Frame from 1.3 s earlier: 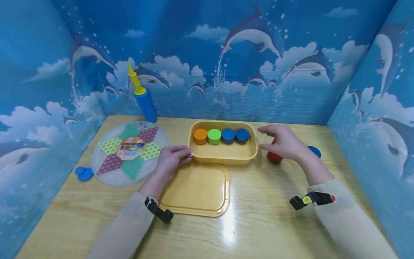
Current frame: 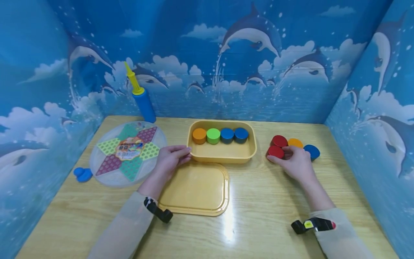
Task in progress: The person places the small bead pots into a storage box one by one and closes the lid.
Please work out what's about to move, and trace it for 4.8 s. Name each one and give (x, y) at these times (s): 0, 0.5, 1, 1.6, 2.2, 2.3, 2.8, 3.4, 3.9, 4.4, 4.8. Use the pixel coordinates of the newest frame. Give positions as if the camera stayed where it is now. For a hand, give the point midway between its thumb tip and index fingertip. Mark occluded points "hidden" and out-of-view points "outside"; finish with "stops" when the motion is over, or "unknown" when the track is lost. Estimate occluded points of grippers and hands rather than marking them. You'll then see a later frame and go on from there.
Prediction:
red bead pot: (275, 153) (276, 152) (264, 144) (235, 141) (213, 144) (209, 145) (201, 148) stops
right hand: (276, 152) (276, 150) (262, 143) (234, 140) (210, 144) (207, 145) (199, 148) (197, 147) (210, 143) (233, 140) (258, 138)

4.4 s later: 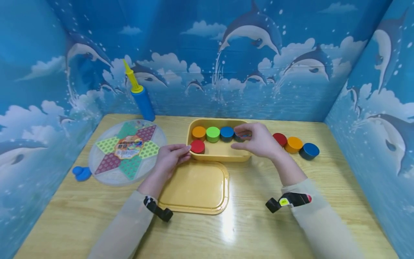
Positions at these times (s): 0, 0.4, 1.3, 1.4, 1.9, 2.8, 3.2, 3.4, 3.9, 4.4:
blue bead pot: (309, 151) (309, 151) (309, 151) (309, 151) (310, 151) (314, 146) (299, 136) (283, 134) (250, 134) (226, 138)
right hand: (232, 138) (258, 136) (297, 139) (300, 140) (307, 146) (310, 142) (295, 133) (280, 131) (247, 132) (222, 137)

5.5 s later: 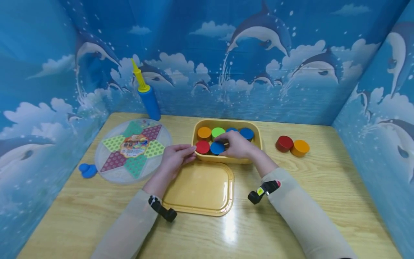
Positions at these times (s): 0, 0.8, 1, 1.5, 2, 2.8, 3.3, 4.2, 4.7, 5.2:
orange bead pot: (300, 148) (300, 148) (300, 148) (300, 148) (300, 148) (302, 149) (303, 148) (293, 141) (272, 137) (253, 137)
right hand: (215, 149) (227, 144) (234, 142) (259, 137) (284, 137) (298, 144) (299, 144) (290, 137) (269, 136) (250, 136)

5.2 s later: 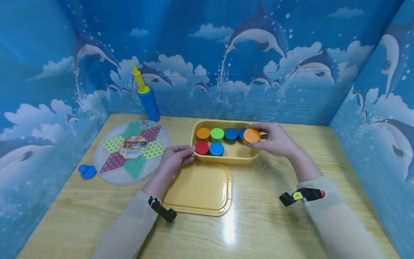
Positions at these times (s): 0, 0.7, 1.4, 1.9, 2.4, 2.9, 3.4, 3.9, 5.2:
orange bead pot: (251, 137) (235, 145) (232, 150) stops
dark red bead pot: (283, 144) (283, 144) (283, 144) (283, 144) (283, 144) (283, 144) (283, 144) (284, 144) (263, 136)
right hand: (249, 136) (232, 144) (230, 149) (231, 148) (248, 141) (273, 134) (281, 137) (281, 142) (261, 135)

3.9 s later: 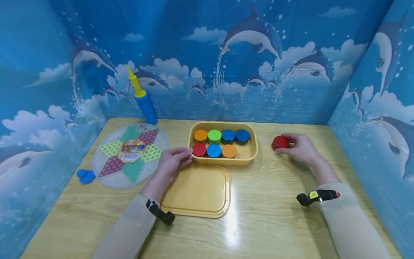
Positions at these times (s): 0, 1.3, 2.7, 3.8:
dark red bead pot: (280, 144) (259, 136) (242, 151) (242, 152)
right hand: (279, 142) (257, 135) (240, 152) (242, 145)

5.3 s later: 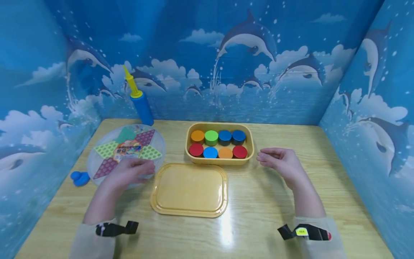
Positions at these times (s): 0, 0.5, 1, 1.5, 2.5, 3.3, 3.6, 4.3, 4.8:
yellow plastic box lid: (190, 189) (190, 189) (190, 189) (194, 192) (200, 173) (216, 142) (220, 134) (223, 119) (223, 119)
left hand: (153, 163) (149, 175) (152, 176) (156, 182) (161, 158) (180, 127) (184, 119) (183, 112) (186, 112)
right hand: (260, 152) (238, 175) (231, 180) (227, 182) (241, 167) (253, 135) (258, 125) (264, 114) (262, 112)

